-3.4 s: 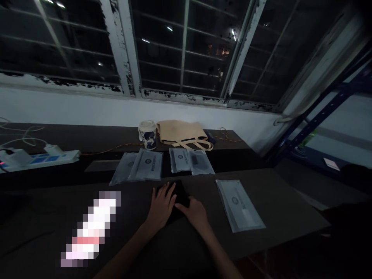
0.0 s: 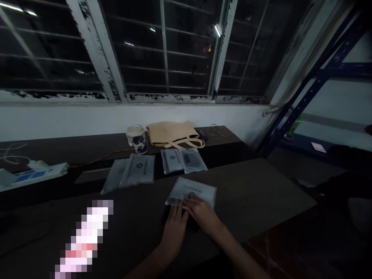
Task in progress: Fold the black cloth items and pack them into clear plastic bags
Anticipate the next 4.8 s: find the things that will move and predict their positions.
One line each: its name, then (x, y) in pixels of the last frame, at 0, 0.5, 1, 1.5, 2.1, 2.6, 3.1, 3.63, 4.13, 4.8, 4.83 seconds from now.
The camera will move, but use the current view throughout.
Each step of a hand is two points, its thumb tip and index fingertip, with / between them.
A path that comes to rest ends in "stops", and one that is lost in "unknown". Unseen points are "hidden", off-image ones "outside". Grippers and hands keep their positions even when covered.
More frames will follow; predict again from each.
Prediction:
frosted plastic bag with logo: (192, 195) (191, 198) (183, 222) (184, 224) (185, 215) (183, 217) (183, 216) (184, 215) (151, 212) (154, 165) (154, 165)
left hand: (180, 217)/(188, 209) (193, 208)/(201, 202) (160, 216)/(163, 212) (160, 198)/(161, 201) (171, 224)/(168, 234) (160, 220)/(162, 209) (185, 210)/(184, 196) (174, 208)/(169, 199) (149, 204)/(144, 201) (148, 161)/(143, 159) (148, 161)/(142, 159)
right hand: (184, 208)/(182, 204) (182, 207)/(178, 208) (182, 192)/(179, 197) (163, 195)/(164, 196) (169, 186)/(168, 189) (177, 188)/(175, 180) (186, 209)/(184, 195) (186, 210)/(188, 196) (176, 224)/(174, 212) (179, 224)/(179, 228) (178, 220)/(178, 226)

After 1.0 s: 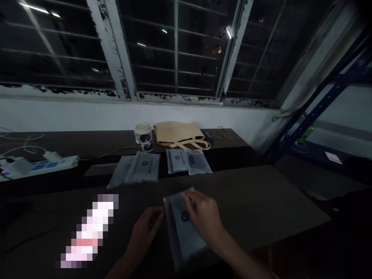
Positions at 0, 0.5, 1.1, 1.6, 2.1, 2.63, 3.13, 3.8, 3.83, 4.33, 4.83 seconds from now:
frosted plastic bag with logo: (186, 225) (186, 226) (187, 217) (185, 219) (185, 217) (186, 217) (154, 211) (159, 163) stops
frosted plastic bag with logo: (177, 160) (177, 160) (177, 160) (177, 160) (177, 160) (177, 160) (177, 160) (177, 160) (177, 160) (177, 161) (175, 175)
left hand: (162, 216)/(165, 211) (163, 198)/(163, 200) (173, 225)/(169, 235) (162, 220)/(165, 209) (187, 212)/(187, 197) (176, 209)/(172, 199) (152, 203)/(147, 199) (153, 159)/(149, 157) (153, 160)/(148, 157) unknown
right hand: (186, 194)/(183, 198) (166, 194)/(167, 196) (172, 185)/(171, 189) (180, 189)/(179, 180) (188, 211)/(187, 196) (189, 212)/(191, 197) (177, 226)/(176, 213) (181, 225)/(180, 230) (180, 222)/(180, 228) (177, 167)/(174, 168) (176, 187)/(176, 192)

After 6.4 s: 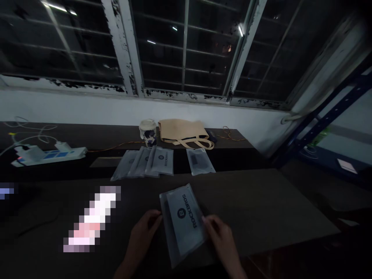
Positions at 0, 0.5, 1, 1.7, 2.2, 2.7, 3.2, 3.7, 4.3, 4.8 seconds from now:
black cloth: hidden (168, 219) (174, 214) (182, 207) (170, 208) (176, 207) (179, 194) (183, 223) (178, 215) (177, 214)
frosted plastic bag with logo: (183, 222) (176, 217) (222, 213) (235, 212) (245, 212) stops
right hand: (202, 220)/(200, 227) (190, 192)/(187, 201) (221, 199)/(225, 186) unknown

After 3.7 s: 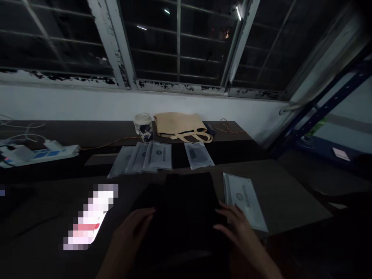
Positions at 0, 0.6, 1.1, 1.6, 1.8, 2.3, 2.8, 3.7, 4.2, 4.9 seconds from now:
black cloth: (183, 217) (179, 209) (177, 208) (178, 213) (175, 216) (173, 218) (173, 220) (178, 209) (170, 197) (171, 194)
left hand: (157, 215)/(161, 206) (180, 193)/(177, 180) (180, 218)/(182, 195) (162, 217)/(164, 204) (141, 216)/(138, 208) (126, 231)/(126, 233) (138, 243)/(140, 228) unknown
right hand: (215, 226)/(213, 211) (190, 186)/(194, 175) (187, 207)/(192, 187) (185, 205)/(187, 192) (161, 192)/(157, 184) (144, 187)/(146, 182) (140, 190)/(145, 176) (231, 218)/(225, 208) (208, 175)/(209, 174) (210, 174)/(212, 176)

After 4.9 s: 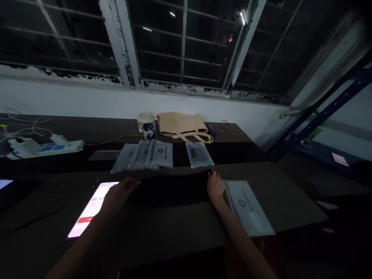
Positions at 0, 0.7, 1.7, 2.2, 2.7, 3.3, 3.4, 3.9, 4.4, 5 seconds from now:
black cloth: (172, 191) (174, 189) (173, 192) (172, 191) (172, 191) (174, 191) (174, 191) (194, 186) stops
left hand: (139, 182)/(136, 183) (166, 198)/(169, 183) unknown
right hand: (210, 174)/(212, 176) (205, 176)/(203, 171) (206, 178)/(204, 174) (205, 178)/(204, 175) (205, 178)/(204, 175) (199, 179)/(197, 174) (186, 185)/(186, 178) (211, 176)/(197, 174) (210, 180)/(208, 183) (209, 180)/(208, 183)

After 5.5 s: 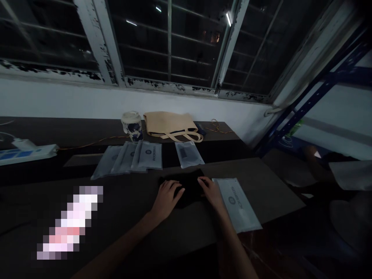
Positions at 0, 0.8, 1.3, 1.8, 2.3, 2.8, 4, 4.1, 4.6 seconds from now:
black cloth: (185, 188) (187, 186) (175, 189) (175, 193) (171, 193) (173, 195) (168, 207) (167, 207) (173, 216)
frosted plastic bag with logo: (236, 204) (236, 204) (236, 204) (236, 204) (236, 204) (236, 204) (241, 207) (238, 205) (181, 197)
left hand: (183, 191)/(183, 187) (190, 199)/(194, 188) (159, 171)/(169, 170) (167, 182)/(172, 176) (163, 190)/(168, 178) (173, 191)/(179, 182) (160, 220)/(176, 200) (158, 221)/(173, 199) (164, 225)/(176, 210)
right hand: (199, 180)/(198, 179) (203, 184)/(209, 187) (178, 204)/(171, 197) (182, 198)/(176, 190) (177, 210)/(167, 202) (169, 218)/(168, 205) (226, 201)/(226, 198) (225, 202)/(222, 202) (181, 208)/(174, 207)

